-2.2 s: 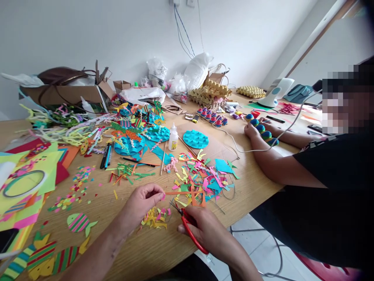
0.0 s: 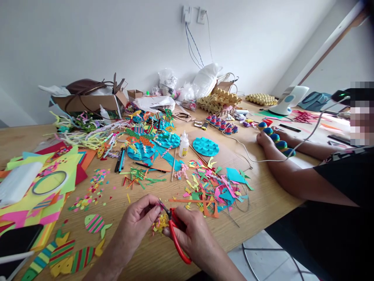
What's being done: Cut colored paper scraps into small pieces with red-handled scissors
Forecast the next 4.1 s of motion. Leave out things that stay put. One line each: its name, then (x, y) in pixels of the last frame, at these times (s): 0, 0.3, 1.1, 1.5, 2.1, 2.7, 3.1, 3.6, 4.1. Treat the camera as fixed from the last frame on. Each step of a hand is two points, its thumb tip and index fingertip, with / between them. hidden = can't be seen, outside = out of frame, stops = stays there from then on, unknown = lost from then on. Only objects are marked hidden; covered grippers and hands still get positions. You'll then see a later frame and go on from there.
small pink paper scrap: (161, 206) (160, 207) (159, 210) (161, 211) (162, 213) (159, 213) stops
left hand: (162, 207)/(163, 214) (160, 206)/(160, 212) (159, 211)/(161, 219) (159, 212)/(160, 221) (161, 215)/(163, 223) (159, 214)/(161, 221) (157, 212)/(160, 218) (161, 214)/(162, 219) (158, 212)/(161, 215)
right hand: (161, 227)/(179, 231) (162, 227)/(180, 232) (159, 230)/(178, 233) (159, 232)/(177, 234) (160, 235)/(178, 236) (163, 234)/(181, 237) (160, 236)/(176, 237) (158, 237)/(176, 237) (160, 234)/(177, 238)

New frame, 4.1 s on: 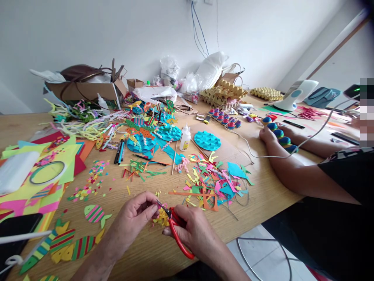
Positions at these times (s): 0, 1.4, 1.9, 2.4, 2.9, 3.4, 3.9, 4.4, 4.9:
red-handled scissors: (174, 226) (173, 226) (174, 226) (173, 227) (172, 227) (172, 227) (173, 226) (173, 227) (179, 236)
small pink paper scrap: (159, 205) (160, 207) (158, 206) (158, 205) (159, 208) (157, 206) (158, 207) (155, 208) (102, 188)
left hand: (159, 205)/(161, 208) (160, 207)/(161, 215) (157, 206)/(159, 212) (157, 205)/(159, 211) (158, 207)/(161, 213) (157, 206)/(159, 210) (157, 205)/(158, 211) (155, 206)/(156, 213) (104, 190)/(103, 194)
right hand: (160, 226)/(177, 230) (160, 228)/(179, 229) (161, 227)/(181, 229) (160, 230)/(176, 231) (159, 229)/(177, 231) (160, 228)/(177, 233) (160, 226)/(178, 232) (160, 229)/(178, 235) (173, 237)/(181, 235)

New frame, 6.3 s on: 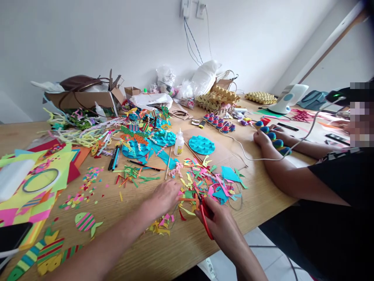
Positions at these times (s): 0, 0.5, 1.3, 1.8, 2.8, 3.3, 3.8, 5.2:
red-handled scissors: (203, 214) (205, 210) (176, 202) (165, 224) (165, 226) (165, 227) (163, 229) (163, 228)
small pink paper scrap: hidden (179, 187) (160, 199) (152, 199) (151, 203) (148, 202) (148, 206) (146, 205)
left hand: (180, 193)/(181, 194) (179, 189)/(181, 192) (161, 200)/(159, 208) (152, 199)/(152, 207) (150, 203)/(151, 209) (147, 202)/(147, 209) stops
right hand: (200, 209)/(205, 215) (197, 207)/(203, 213) (164, 202)/(170, 205) (152, 221)/(167, 226) (152, 222)/(172, 228) (152, 224)/(172, 229) (147, 227)/(165, 230) (148, 228)/(169, 233)

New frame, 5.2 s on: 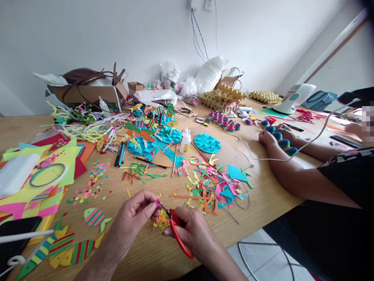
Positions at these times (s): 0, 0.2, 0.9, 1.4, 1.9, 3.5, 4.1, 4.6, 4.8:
red-handled scissors: (174, 226) (174, 226) (174, 228) (175, 228) (175, 231) (201, 226) (205, 195) (198, 188) (200, 190)
small pink paper scrap: (158, 203) (159, 202) (161, 207) (158, 206) (154, 210) hidden hidden hidden hidden
left hand: (159, 202)/(159, 207) (159, 204)/(160, 209) (162, 208)/(161, 216) (157, 207)/(158, 215) (153, 211)/(152, 219) (119, 198)/(121, 199) (166, 229)/(172, 237) stops
right hand: (161, 226)/(180, 231) (161, 225)/(180, 231) (161, 228)/(180, 233) (161, 227)/(181, 232) (161, 234)/(181, 236) (204, 226)/(204, 233) (207, 193)/(205, 194) (201, 192)/(198, 190) (203, 188)/(201, 190)

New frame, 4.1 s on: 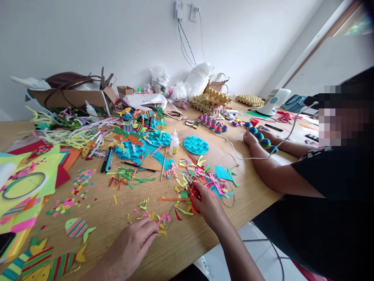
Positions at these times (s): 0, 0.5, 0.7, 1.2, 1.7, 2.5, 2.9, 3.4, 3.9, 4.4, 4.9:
red-handled scissors: (192, 196) (186, 190) (189, 192) (193, 188) (187, 200) (174, 225) (173, 225) (176, 229) (167, 233) stops
green paper scrap: (184, 194) (184, 194) (184, 194) (184, 194) (165, 197) (157, 200) (160, 204) (155, 204) (152, 199) (154, 202) (153, 203)
left hand: (152, 233)/(159, 242) (152, 233)/(157, 241) (152, 232)/(156, 242) (166, 208)/(170, 201) (165, 198)/(164, 204) (157, 200)/(157, 205) (162, 205)/(162, 212) (157, 204)/(156, 205) (153, 199)/(152, 200) (156, 203)/(155, 207) (155, 204)/(155, 210)
right hand: (194, 194)/(192, 196) (190, 193)/(187, 192) (191, 189)/(189, 191) (193, 190)/(196, 193) (180, 199)/(185, 204) (160, 220)/(172, 228) (159, 223)/(173, 231) (162, 227)/(173, 233) (156, 226)/(164, 234) (153, 220)/(158, 230) (152, 223)/(161, 235)

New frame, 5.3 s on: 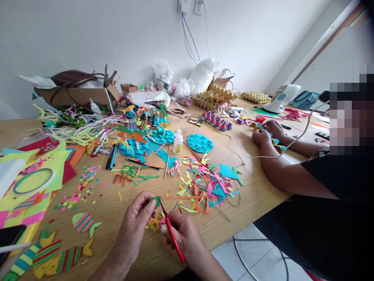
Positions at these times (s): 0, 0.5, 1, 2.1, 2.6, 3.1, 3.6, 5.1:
red-handled scissors: (170, 228) (171, 230) (171, 232) stops
green paper scrap: (156, 201) (158, 206) (157, 206) (155, 209) stops
left hand: (157, 200)/(157, 205) (159, 206)/(158, 212) (156, 205)/(155, 213) (159, 211)/(159, 219) (154, 210)/(153, 217) (156, 212)/(154, 221) (155, 212)/(154, 222) (153, 213)/(152, 221)
right hand: (156, 224)/(169, 235) (157, 226)/(168, 233) (156, 229)/(172, 235) (157, 230)/(172, 237) (155, 234)/(175, 240) (153, 236)/(169, 240) (155, 235)/(172, 240) (156, 235)/(174, 239)

